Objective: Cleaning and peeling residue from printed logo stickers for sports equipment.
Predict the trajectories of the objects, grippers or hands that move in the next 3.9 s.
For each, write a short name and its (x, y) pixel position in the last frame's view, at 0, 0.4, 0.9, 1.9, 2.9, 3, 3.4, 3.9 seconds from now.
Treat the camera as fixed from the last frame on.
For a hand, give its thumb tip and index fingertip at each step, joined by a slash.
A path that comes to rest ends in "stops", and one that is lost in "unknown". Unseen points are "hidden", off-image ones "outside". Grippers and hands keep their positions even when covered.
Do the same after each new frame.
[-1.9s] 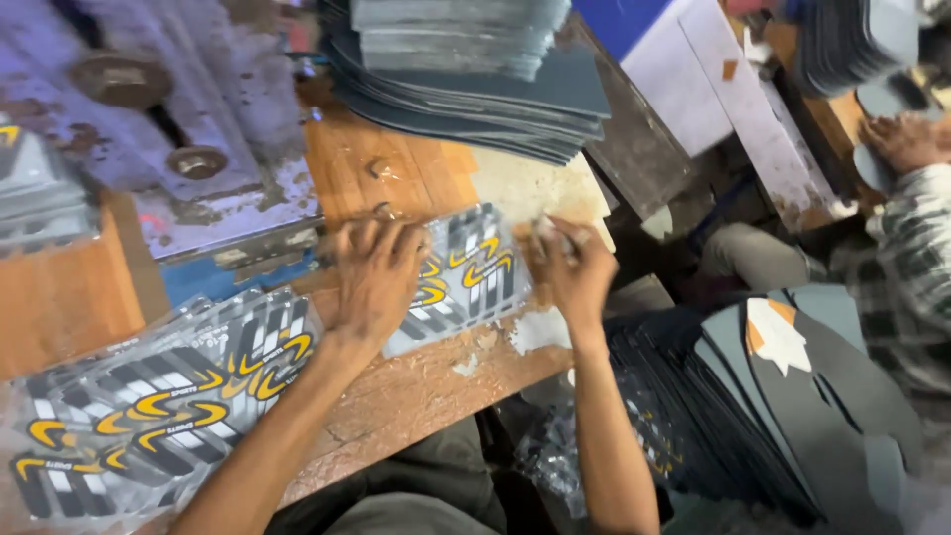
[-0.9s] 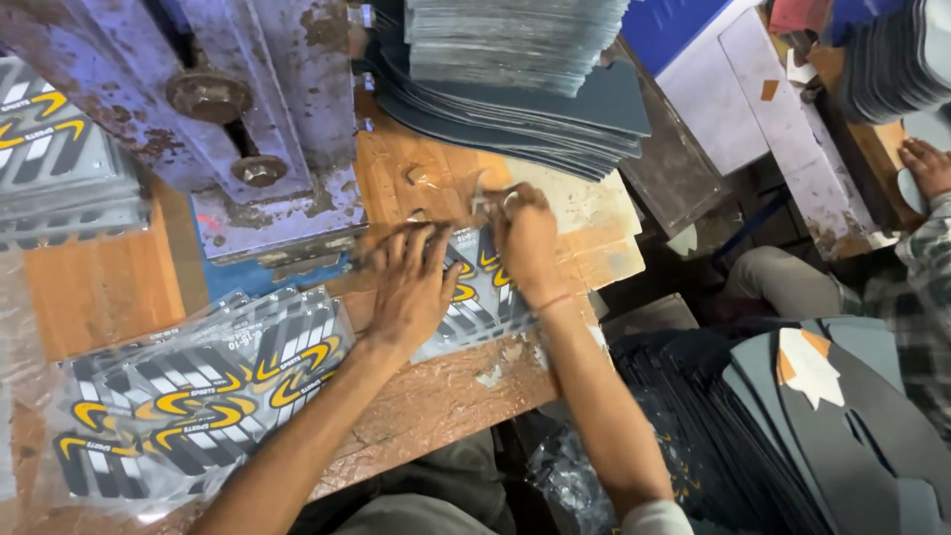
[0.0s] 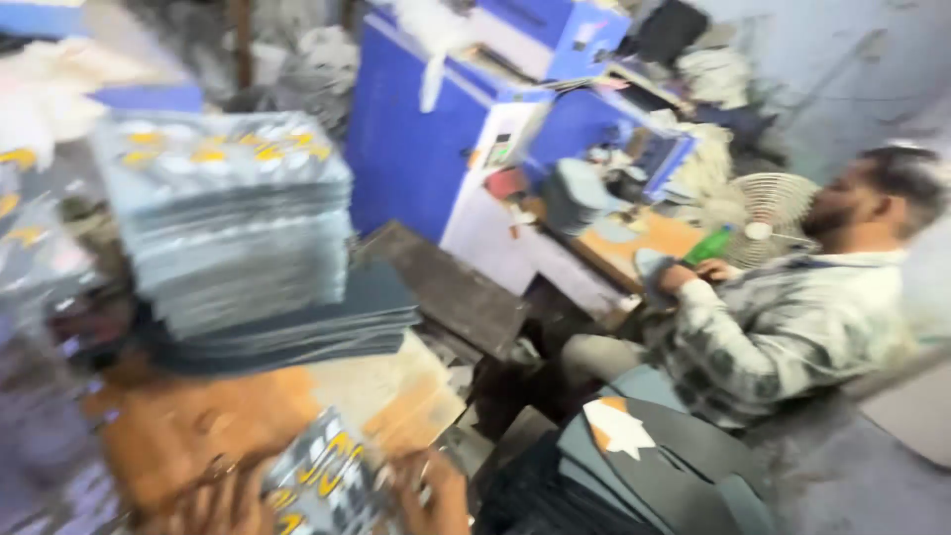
small beige cloth rag: (389, 483) (419, 466) (324, 477) (396, 396) (320, 420) (316, 412) (374, 470) (440, 416)
left hand: (273, 482)/(256, 456) outside (309, 468)/(277, 428) (307, 462)/(297, 436) (305, 472)/(281, 438) (306, 473)/(282, 440) (304, 469)/(289, 437) (294, 453)/(290, 438)
right hand: (404, 471)/(400, 459) (420, 463)/(424, 460) (343, 472)/(331, 459) (403, 395)/(400, 383) (326, 435)/(322, 427) (325, 423)/(325, 416) (380, 462)/(378, 453) (437, 419)/(438, 405)

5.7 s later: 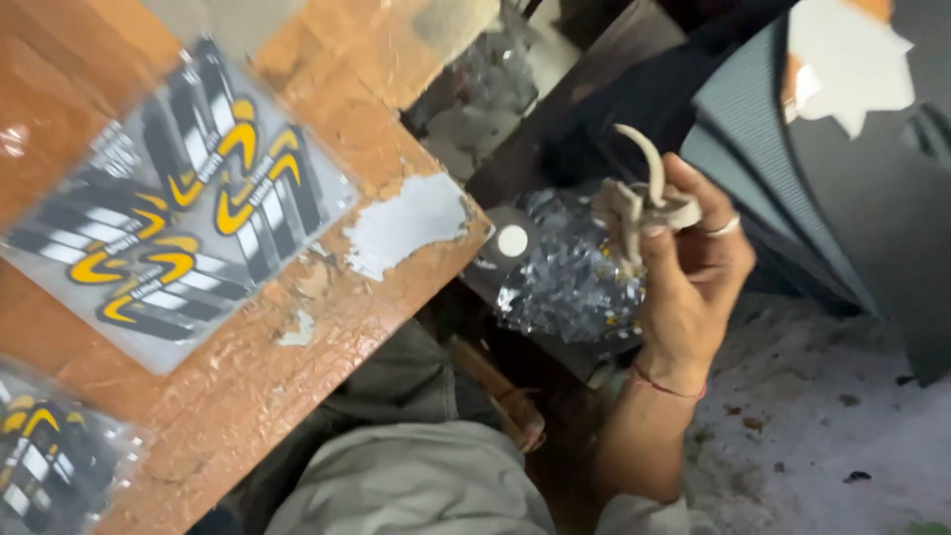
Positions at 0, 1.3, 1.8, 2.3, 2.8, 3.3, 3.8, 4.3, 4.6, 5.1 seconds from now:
small beige cloth rag: (639, 208) (551, 228) (527, 253) (523, 255) (540, 230) (565, 231) (587, 234) (444, 207) (366, 171) (350, 179)
clear plastic bottle with white cap: (502, 260) (507, 357) (495, 358) (494, 358) (523, 305) (513, 261) (523, 262) hidden hidden hidden
left hand: (270, 526)/(243, 413) (536, 342)/(493, 323) (519, 332)/(476, 333) (519, 332)/(479, 335) (541, 322)/(491, 268) (514, 265)/(499, 235) (527, 298)/(489, 250) (248, 297)/(136, 229) (266, 188)/(177, 132) (257, 194)/(205, 147)
right hand: (647, 216)/(661, 177) (569, 247)/(554, 232) (535, 260)/(521, 249) (530, 262)/(522, 250) (557, 235)/(542, 217) (581, 236)/(567, 215) (621, 262)/(596, 217) (468, 231)/(448, 193) (393, 210)/(362, 180) (382, 201)/(356, 183)

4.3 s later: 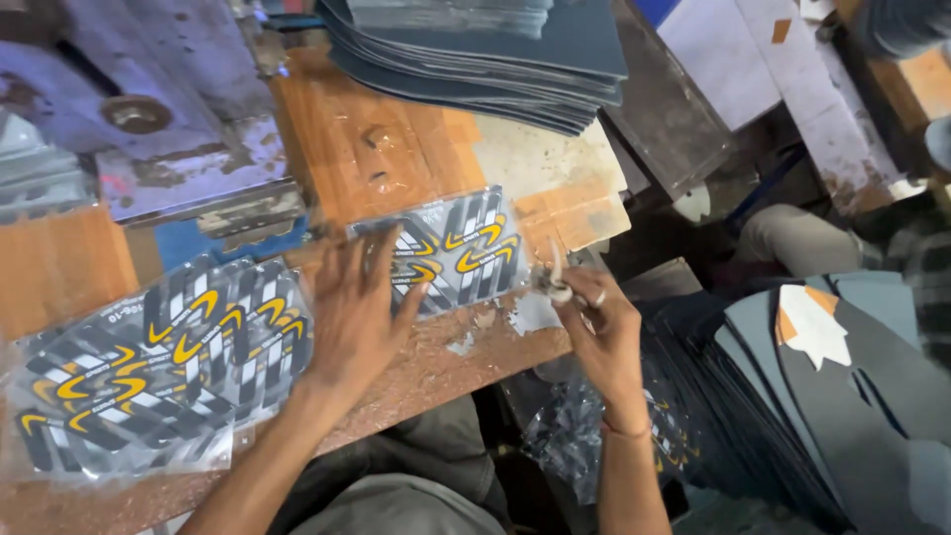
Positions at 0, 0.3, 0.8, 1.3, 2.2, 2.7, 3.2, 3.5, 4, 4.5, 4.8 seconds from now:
small beige cloth rag: (553, 284) (514, 251) (515, 248) (491, 329) (516, 250) (467, 202) (521, 317) (576, 304) (490, 319) (455, 275) (528, 331)
black and yellow logo sticker sheet: hidden hidden hidden hidden hidden (439, 265) (449, 268) (270, 345) (253, 345) hidden hidden
left hand: (429, 291)/(398, 232) (451, 242)/(426, 198) (442, 244)/(432, 210) (438, 241)/(428, 226) (459, 236)/(433, 191) (441, 238)/(434, 200) (442, 236)/(436, 226) (292, 303)/(301, 267) (445, 248)/(425, 206) (439, 240)/(429, 207) (443, 241)/(431, 214)
right hand: (561, 304)/(559, 276) (519, 278)/(509, 255) (525, 266)/(518, 250) (496, 325)/(479, 307) (526, 268)/(509, 246) (483, 222)/(474, 212) (534, 328)/(524, 312) (582, 311)/(579, 293) (503, 333)/(491, 321) (479, 292)/(462, 276) (540, 347)/(535, 332)

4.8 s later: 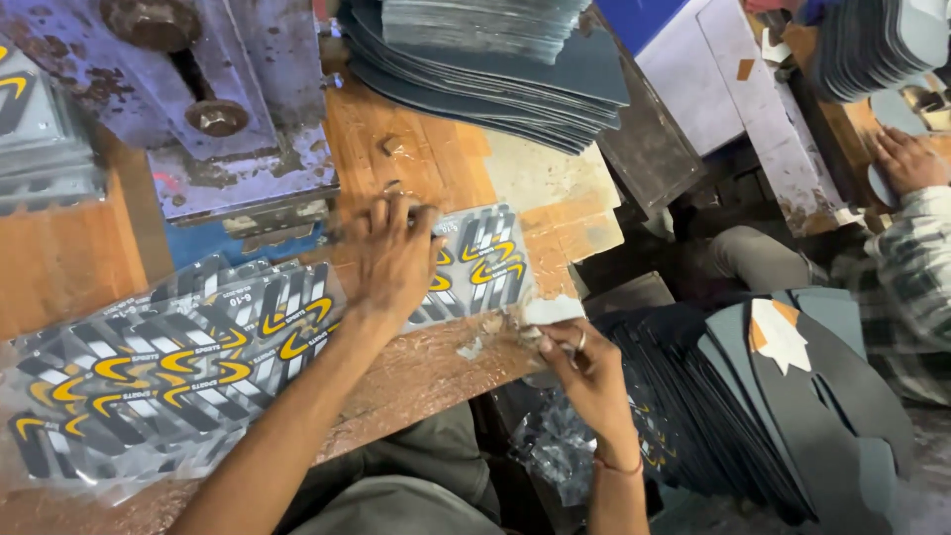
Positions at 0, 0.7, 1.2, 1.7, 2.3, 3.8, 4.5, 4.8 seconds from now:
small beige cloth rag: (528, 330) (533, 285) (470, 291) (504, 288) (563, 307) (455, 230) (509, 260) (504, 328)
black and yellow logo sticker sheet: (449, 267) (276, 345) (257, 342) hidden hidden hidden hidden hidden
black and yellow logo sticker sheet: hidden (448, 266) (448, 266) (448, 266) (452, 262) (263, 339) hidden hidden
left hand: (445, 243)/(434, 217) (328, 301)/(338, 247) (438, 237)/(426, 209) (435, 237)/(426, 213) (438, 229)/(434, 222) (425, 245)/(424, 215) (431, 244)/(430, 216) (434, 241)/(431, 211)
right hand: (539, 346)/(534, 332) (540, 294)/(537, 277) (484, 292)/(473, 281) (512, 313)/(500, 299) (570, 324)/(566, 312) (469, 245)/(454, 230) (521, 289)/(507, 271) (529, 340)/(513, 326)

